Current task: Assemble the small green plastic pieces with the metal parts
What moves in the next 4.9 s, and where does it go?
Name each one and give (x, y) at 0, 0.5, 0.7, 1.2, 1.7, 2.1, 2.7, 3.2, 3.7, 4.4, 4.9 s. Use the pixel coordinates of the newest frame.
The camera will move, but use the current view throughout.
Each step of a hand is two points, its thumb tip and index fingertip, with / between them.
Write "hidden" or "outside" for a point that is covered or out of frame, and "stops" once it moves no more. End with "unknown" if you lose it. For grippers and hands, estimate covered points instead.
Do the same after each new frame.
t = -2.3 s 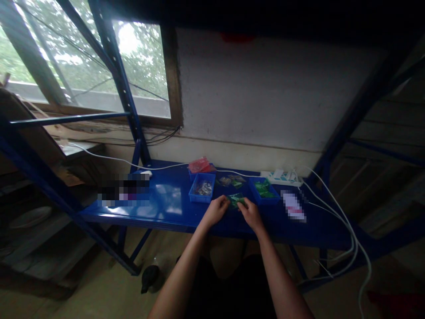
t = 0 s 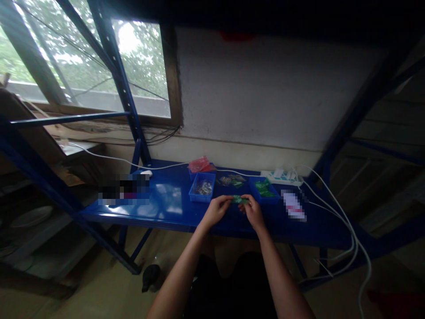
small bag of green plastic pieces: (238, 200) (234, 203) (234, 204) (238, 192) (266, 187) hidden hidden hidden hidden hidden hidden
small bag of green plastic pieces: (237, 183) (237, 183) (237, 183) (237, 183) (237, 183) (237, 183) (237, 183) (236, 183) (234, 182) (232, 198) (231, 199)
left hand: (230, 201)/(234, 198) (229, 203)/(230, 192) (229, 203)/(230, 202) (225, 200)/(228, 196) (223, 201)/(228, 200) (223, 205)/(229, 207) (228, 205)/(232, 201) (226, 205)/(231, 206) (226, 199)/(227, 191) (231, 200)/(229, 207) (230, 201)/(227, 207)
right hand: (242, 199)/(239, 197) (242, 204)/(237, 204) (243, 203)/(237, 203) (248, 199)/(242, 195) (237, 202)/(234, 199) (213, 184)/(210, 184) (202, 185)/(201, 180) (232, 183)/(231, 182) (236, 177)/(230, 177) (233, 198)/(234, 195) (234, 200)/(233, 201)

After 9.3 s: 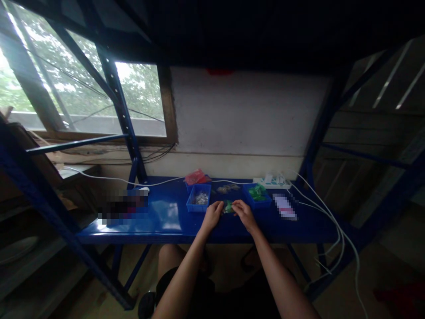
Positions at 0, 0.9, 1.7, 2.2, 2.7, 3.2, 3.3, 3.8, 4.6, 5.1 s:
small bag of green plastic pieces: (228, 207) (229, 207) (229, 206) (258, 191) (258, 191) hidden hidden hidden hidden hidden
small clear bag of metal parts: hidden hidden hidden hidden hidden hidden (223, 189) (224, 191) (228, 210) (229, 210)
left hand: (223, 201)/(225, 207) (228, 208)/(227, 210) (225, 207)/(225, 209) (223, 207)/(225, 206) (223, 207)/(226, 208) (220, 207)/(224, 206) (220, 207)/(224, 207) (220, 207)/(224, 206) (226, 210)/(226, 212) (228, 208)/(226, 213)
right hand: (232, 204)/(232, 204) (234, 208)/(231, 208) (233, 208)/(229, 208) (244, 200)/(255, 189) (241, 202)/(247, 189) (226, 196)/(220, 189) (225, 196)/(219, 190) (226, 190)/(223, 189) (230, 209)/(230, 210) (230, 209)/(230, 211)

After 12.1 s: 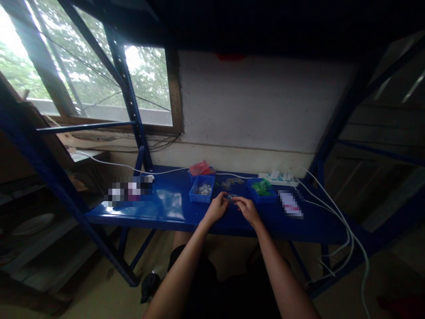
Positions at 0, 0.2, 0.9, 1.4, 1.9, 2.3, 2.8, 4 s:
left hand: (225, 201)/(228, 194) (227, 204)/(229, 196) (229, 203)/(230, 206) stops

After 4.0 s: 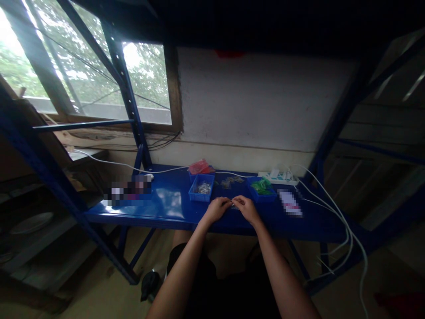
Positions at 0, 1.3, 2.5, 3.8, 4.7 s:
left hand: (231, 202)/(231, 206) (230, 201)/(231, 207) (228, 199)/(228, 207) (229, 201)/(229, 194) (226, 202)/(227, 205)

